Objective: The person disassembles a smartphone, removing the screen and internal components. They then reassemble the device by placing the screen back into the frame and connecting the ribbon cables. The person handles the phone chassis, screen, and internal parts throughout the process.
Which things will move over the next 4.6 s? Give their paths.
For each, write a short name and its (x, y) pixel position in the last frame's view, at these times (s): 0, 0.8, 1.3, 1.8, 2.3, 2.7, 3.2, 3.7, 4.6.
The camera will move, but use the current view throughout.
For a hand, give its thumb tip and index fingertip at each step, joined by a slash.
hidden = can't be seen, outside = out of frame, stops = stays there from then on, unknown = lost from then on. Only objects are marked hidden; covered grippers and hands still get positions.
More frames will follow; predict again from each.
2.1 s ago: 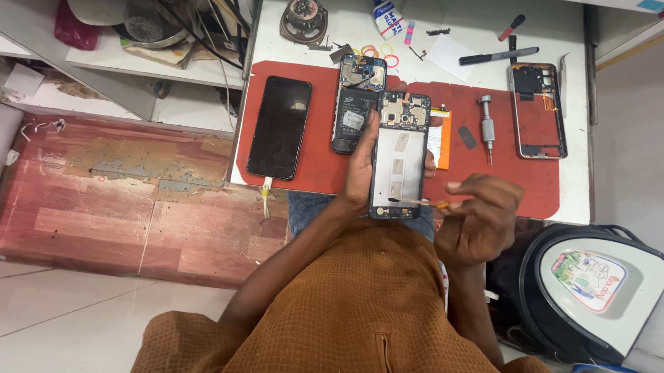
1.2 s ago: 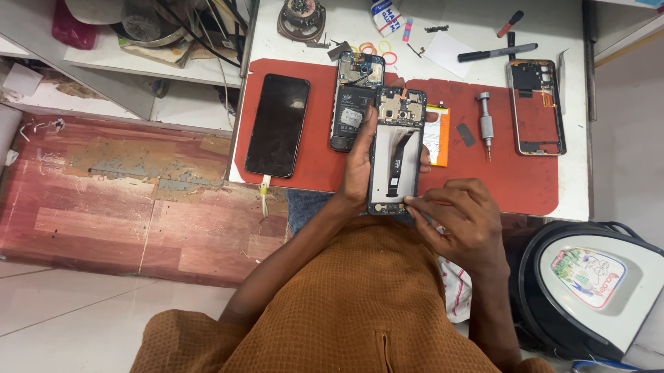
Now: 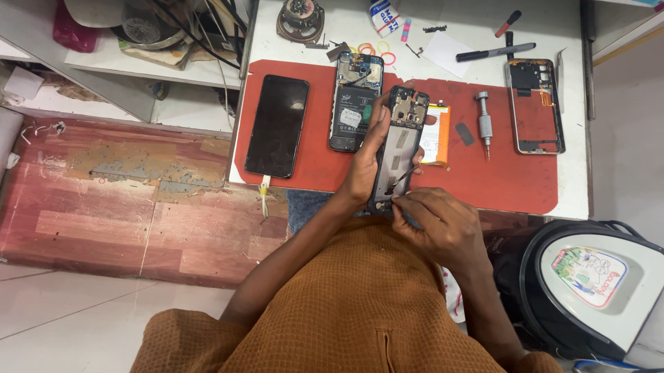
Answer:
black phone chassis with circuit board: (398, 151) (397, 151) (400, 151) (401, 151) (400, 152) (400, 152) (395, 152) (417, 147) (411, 156)
left hand: (380, 112)/(401, 92) (382, 113)/(404, 97) (376, 104)/(431, 119) (376, 111)/(427, 115) (372, 109)/(424, 103) (371, 109)/(427, 108) (368, 115)/(386, 94) (431, 204)/(397, 134) (431, 209)/(430, 162)
right hand: (396, 208)/(401, 199) (399, 211)/(398, 199) (402, 206)/(402, 196) (401, 205)/(401, 195) (400, 205)/(400, 193) (400, 205)/(401, 193) (398, 191)/(418, 167) (402, 221)/(429, 154) (398, 205)/(453, 135)

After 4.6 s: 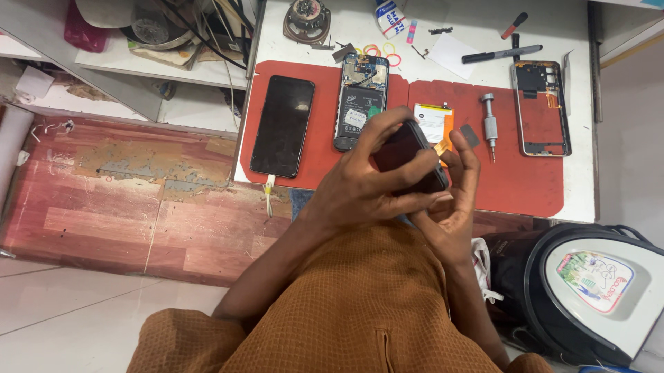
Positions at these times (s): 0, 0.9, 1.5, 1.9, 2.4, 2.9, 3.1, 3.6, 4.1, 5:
black phone chassis with circuit board: (417, 157) (416, 154) (422, 152) (428, 153) (434, 152) (430, 149) (434, 147) (490, 141) (573, 138) (449, 140)
phone display panel with ribbon cable: (405, 157) (402, 154) (403, 152) (407, 155) (399, 164) (381, 174) (376, 178) (360, 198) (309, 142) (368, 188)
left hand: (436, 210)/(436, 163) (435, 204)/(424, 162) (436, 206)/(439, 167) (440, 204)/(444, 170) (434, 207)/(416, 165) (411, 212)/(396, 170) (405, 212)/(381, 173) (396, 230)/(345, 201) (277, 130)/(302, 82) (322, 177)/(350, 138)
right hand: (403, 206)/(459, 137) (420, 204)/(437, 164) (460, 205)/(446, 168) (448, 186)/(455, 158) (469, 171)/(474, 149) (456, 162)/(483, 136) (456, 159)/(488, 133) (527, 158)/(574, 137) (600, 166)/(636, 170) (470, 179)/(462, 181)

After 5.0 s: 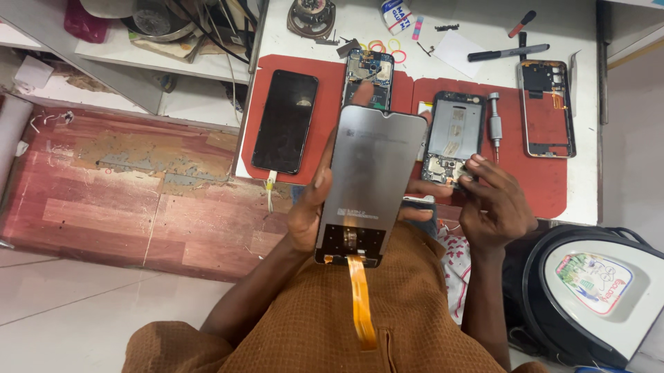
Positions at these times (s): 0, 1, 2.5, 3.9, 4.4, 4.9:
phone display panel with ribbon cable: (370, 186) (391, 210) (417, 113) (456, 190) (448, 192) (443, 191)
left hand: (323, 175)/(352, 135) (347, 177)/(403, 105) (403, 180)/(403, 140) (429, 192)/(426, 174) (419, 186)/(423, 174) (409, 187)/(411, 181)
right hand: (474, 178)/(466, 179) (453, 187)/(452, 177) (455, 152)/(421, 152) (466, 187)/(483, 182) (460, 188)/(477, 187) (457, 198)/(470, 189)

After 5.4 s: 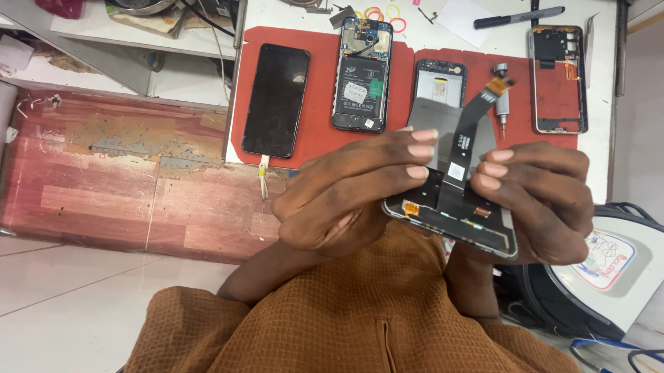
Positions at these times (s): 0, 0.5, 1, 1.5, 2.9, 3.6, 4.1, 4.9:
phone display panel with ribbon cable: (452, 172) (442, 173) (460, 174) (485, 185) (438, 102) (439, 103) (404, 110) (406, 101)
left hand: (414, 180)/(414, 171) (462, 292)/(469, 255) (464, 286)/(466, 253) (429, 265)/(421, 236) (410, 177)/(372, 105) (393, 162)/(400, 111) (352, 117)/(388, 51) (368, 124)/(385, 54)
right hand: (457, 193)/(481, 175) (438, 206)/(468, 176) (455, 206)/(482, 190) (461, 233)/(496, 226) (453, 152)/(457, 163) (441, 153)/(455, 160) (419, 205)/(432, 159) (393, 188)/(411, 183)

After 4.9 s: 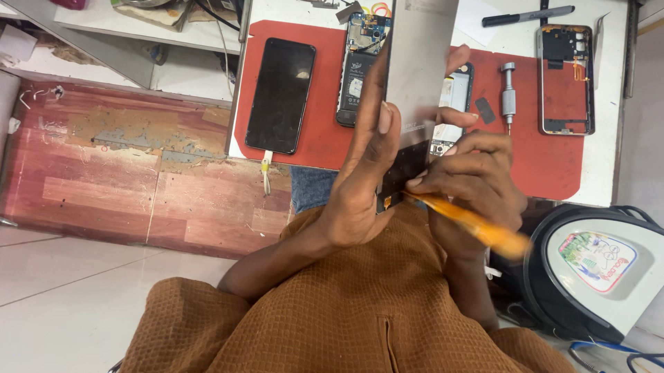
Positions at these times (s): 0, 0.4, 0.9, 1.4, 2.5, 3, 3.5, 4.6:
phone display panel with ribbon cable: (417, 93) (421, 93) (439, 97) (440, 104) (378, 103) (382, 103) (385, 106) (386, 114)
left hand: (379, 115)/(397, 47) (406, 132)/(399, 52) (426, 146)/(418, 61) (427, 138)/(417, 60) (333, 108)/(411, 40) (327, 103)/(435, 52) (331, 98)/(428, 49) (385, 120)/(428, 69)
right hand: (400, 183)/(418, 178) (416, 179)/(430, 187) (422, 192)/(436, 210) (424, 205)/(448, 218) (410, 239)/(418, 249) (400, 235)/(413, 254) (404, 237)/(408, 246) (433, 260)/(435, 258)

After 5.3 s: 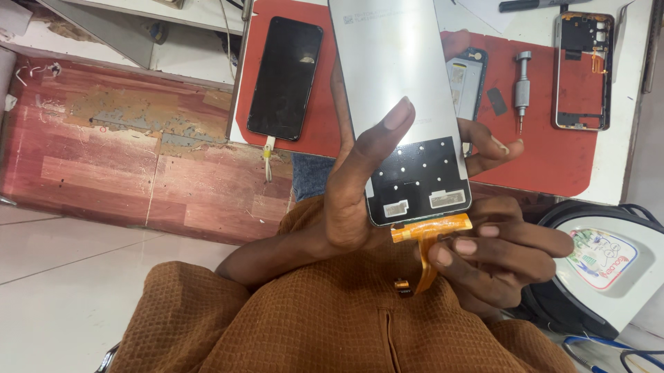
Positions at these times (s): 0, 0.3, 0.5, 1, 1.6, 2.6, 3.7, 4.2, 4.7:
phone display panel with ribbon cable: (400, 104) (409, 106) (419, 117) (425, 130) (419, 112) (394, 49) (422, 41) (429, 38) (432, 39)
left hand: (395, 103)/(461, 120) (390, 99)/(465, 94) (398, 93)/(471, 102) (387, 108)/(454, 121) (372, 78)/(453, 100) (352, 40)/(427, 22) (411, 125)/(391, 47) (406, 111)/(399, 54) (407, 110)/(397, 54)
right hand: (437, 263)/(434, 258) (437, 276)/(425, 254) (429, 259)/(427, 249) (417, 221)/(439, 231) (414, 201)/(431, 211) (395, 143)/(405, 133) (427, 115)/(429, 96) (427, 115)/(425, 94) (432, 113)/(430, 96)

